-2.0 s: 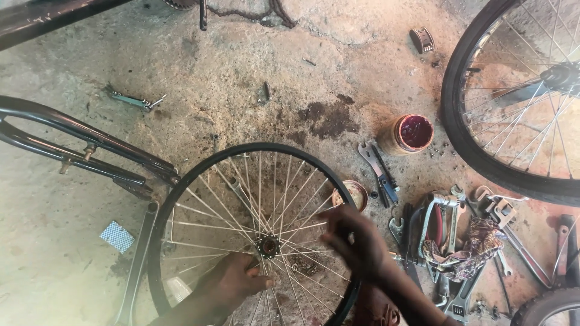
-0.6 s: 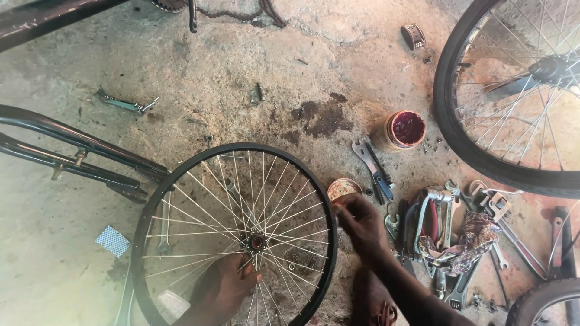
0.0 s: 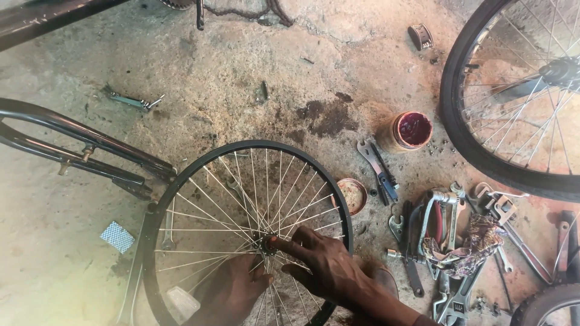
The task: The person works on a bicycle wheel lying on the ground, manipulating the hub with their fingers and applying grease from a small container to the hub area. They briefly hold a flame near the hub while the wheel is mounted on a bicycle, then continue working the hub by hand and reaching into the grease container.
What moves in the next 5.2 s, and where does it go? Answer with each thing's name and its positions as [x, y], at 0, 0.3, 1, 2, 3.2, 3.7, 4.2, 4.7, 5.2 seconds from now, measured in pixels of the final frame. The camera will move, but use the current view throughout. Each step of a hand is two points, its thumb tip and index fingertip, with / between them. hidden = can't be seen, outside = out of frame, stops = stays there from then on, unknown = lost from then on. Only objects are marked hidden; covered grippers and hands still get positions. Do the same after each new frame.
black spoked bicycle wheel without tire: [263, 243] [261, 243] [263, 240] [267, 238] [273, 232] [296, 224] [276, 238] [260, 239] [255, 238]
left hand: [265, 279]/[258, 277] [267, 277]/[255, 282] [267, 274]/[256, 279] [271, 274]/[261, 277] [272, 281]/[278, 274] [264, 247]/[259, 227] [254, 259]/[256, 242] [242, 258]/[235, 248] [237, 255]/[232, 249]
right hand: [284, 265]/[268, 242] [283, 264]/[267, 244] [282, 269]/[271, 242] [288, 264]/[274, 243] [286, 261]/[301, 231] [314, 238]/[329, 227] [326, 225]/[332, 201] [404, 157]/[417, 129] [394, 173]/[400, 160]

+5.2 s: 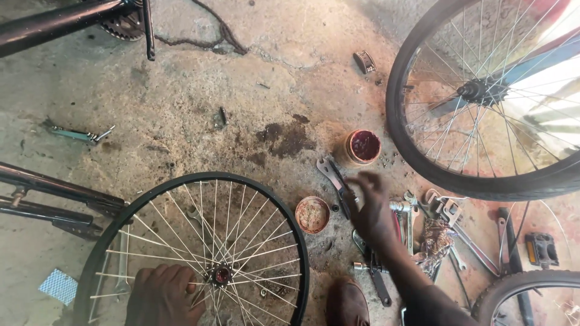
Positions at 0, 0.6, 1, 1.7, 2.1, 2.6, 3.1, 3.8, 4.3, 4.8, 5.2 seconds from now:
black spoked bicycle wheel without tire: [215, 274] [217, 276] [226, 272] [228, 274] [227, 271] [229, 272] [229, 273] [214, 271] [211, 270] [227, 267] [231, 267]
left hand: [195, 296]/[190, 291] [199, 300]/[194, 295] [213, 300]/[200, 291] [212, 299]/[203, 293] [211, 294]/[201, 290] [214, 290]/[204, 286] [213, 294]/[206, 287] [208, 301]/[187, 302] [208, 302]/[187, 305] [225, 301]/[205, 304] [228, 303]/[206, 306]
right hand: [343, 193]/[347, 180] [325, 235]/[315, 223] [283, 260]/[276, 246] [250, 290]/[241, 271] [250, 292]/[239, 271] [251, 294]/[239, 276] [250, 301]/[242, 284] [319, 234]/[317, 213] [316, 225]/[313, 208] [264, 276]/[251, 257] [255, 292]/[236, 269]

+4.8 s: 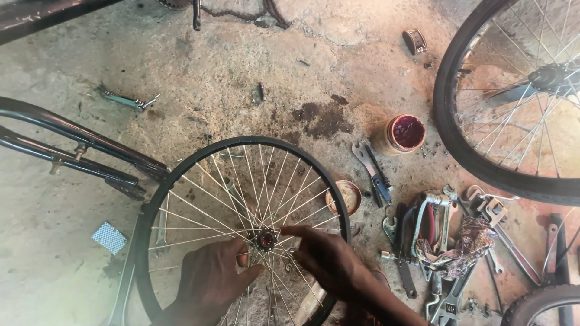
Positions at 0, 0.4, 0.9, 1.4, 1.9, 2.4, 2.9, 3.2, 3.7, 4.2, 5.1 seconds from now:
black spoked bicycle wheel without tire: [259, 238] [263, 238] [264, 240] [268, 240] [268, 239] [269, 236] [268, 237] [269, 233] [271, 230] [256, 227] [242, 241]
left hand: [255, 270]/[236, 270] [257, 273]/[237, 272] [257, 274]/[238, 273] [260, 275]/[242, 274] [261, 273]/[244, 272] [263, 272]/[244, 269] [265, 273]/[245, 272] [268, 270]/[245, 271] [271, 268]/[247, 268] [266, 266]/[223, 279] [204, 304]/[201, 313]
right hand: [296, 252]/[284, 231] [287, 266]/[269, 241] [282, 267]/[270, 246] [292, 267]/[279, 243] [288, 277]/[272, 246] [293, 276]/[278, 247] [285, 287]/[271, 248] [289, 279]/[271, 241] [303, 279]/[275, 244] [360, 266]/[336, 213] unknown

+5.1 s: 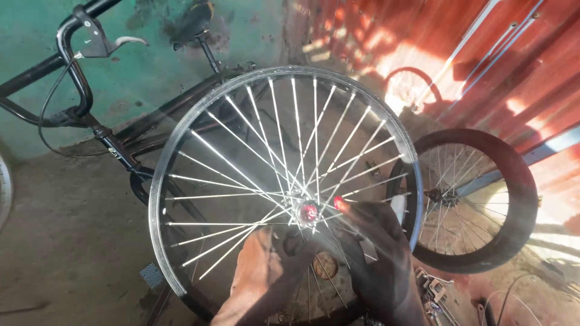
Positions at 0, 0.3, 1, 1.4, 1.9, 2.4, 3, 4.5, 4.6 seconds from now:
black spoked bicycle wheel without tire: [302, 208] [311, 204] [314, 199] [314, 200] [312, 199] [312, 196] [307, 197] [312, 194] [312, 193]
left hand: [286, 231]/[279, 242] [320, 245]/[291, 266] [314, 245]/[297, 251] [316, 244]/[298, 248] [317, 243]/[298, 247] [318, 236]/[300, 243] [319, 236]/[296, 245] [321, 233]/[304, 243] [326, 234]/[309, 242]
right hand: [340, 235]/[337, 202] [333, 239]/[335, 211] [337, 224]/[329, 218] [336, 221]/[326, 210] [337, 229]/[329, 223] [343, 225]/[333, 201] [341, 225]/[320, 198] [343, 229]/[348, 229] [342, 229]/[346, 224]

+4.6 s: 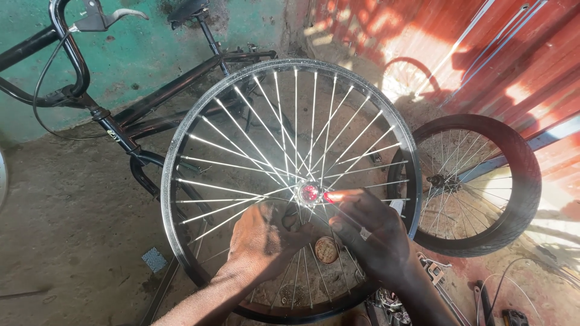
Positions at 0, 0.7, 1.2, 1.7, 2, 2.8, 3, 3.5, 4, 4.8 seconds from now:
black spoked bicycle wheel without tire: [304, 192] [310, 193] [309, 194] [310, 193] [313, 193] [311, 194] [311, 194] [287, 192] [317, 199] [297, 196]
left hand: [316, 231]/[299, 239] [319, 234]/[299, 242] [324, 231]/[302, 244] [322, 231]/[313, 232] [323, 232]/[300, 246] [321, 234]/[302, 246] [328, 231]/[296, 248] [295, 219]/[267, 215] [311, 227]/[313, 234] [284, 227]/[289, 227]
right hand: [332, 227]/[335, 222] [321, 237]/[322, 232] [324, 237]/[323, 216] [326, 237]/[323, 213] [326, 238]/[322, 213] [325, 241]/[323, 221] [324, 243]/[324, 224] [472, 201]/[466, 176] [429, 190]/[436, 177] [312, 257]/[390, 191]

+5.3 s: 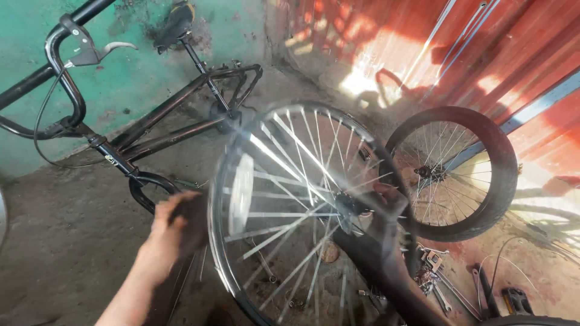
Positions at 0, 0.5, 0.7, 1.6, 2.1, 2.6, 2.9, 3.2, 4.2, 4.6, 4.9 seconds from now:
black spoked bicycle wheel without tire: [331, 208] [329, 198] [322, 202] [299, 220] [281, 260] [279, 246] [294, 241] [293, 236] [287, 244] stops
left hand: [215, 220]/[220, 204] [304, 216]/[291, 201] [273, 231]/[270, 210] [299, 250]/[280, 249] [276, 279]/[262, 273] [278, 266]/[266, 257] [290, 258]/[279, 257] [290, 253]/[282, 246] [285, 259]/[276, 258] [285, 262]/[275, 262] [284, 259]/[276, 253]
right hand: [333, 227]/[358, 196] [336, 209]/[345, 181] [327, 213]/[334, 179] [349, 245]/[357, 192] [373, 240]/[368, 226] [348, 233]/[341, 221] [319, 253]/[313, 229] [307, 262]/[300, 234] [302, 258]/[294, 243] [301, 260]/[295, 246] [316, 248]/[311, 241]

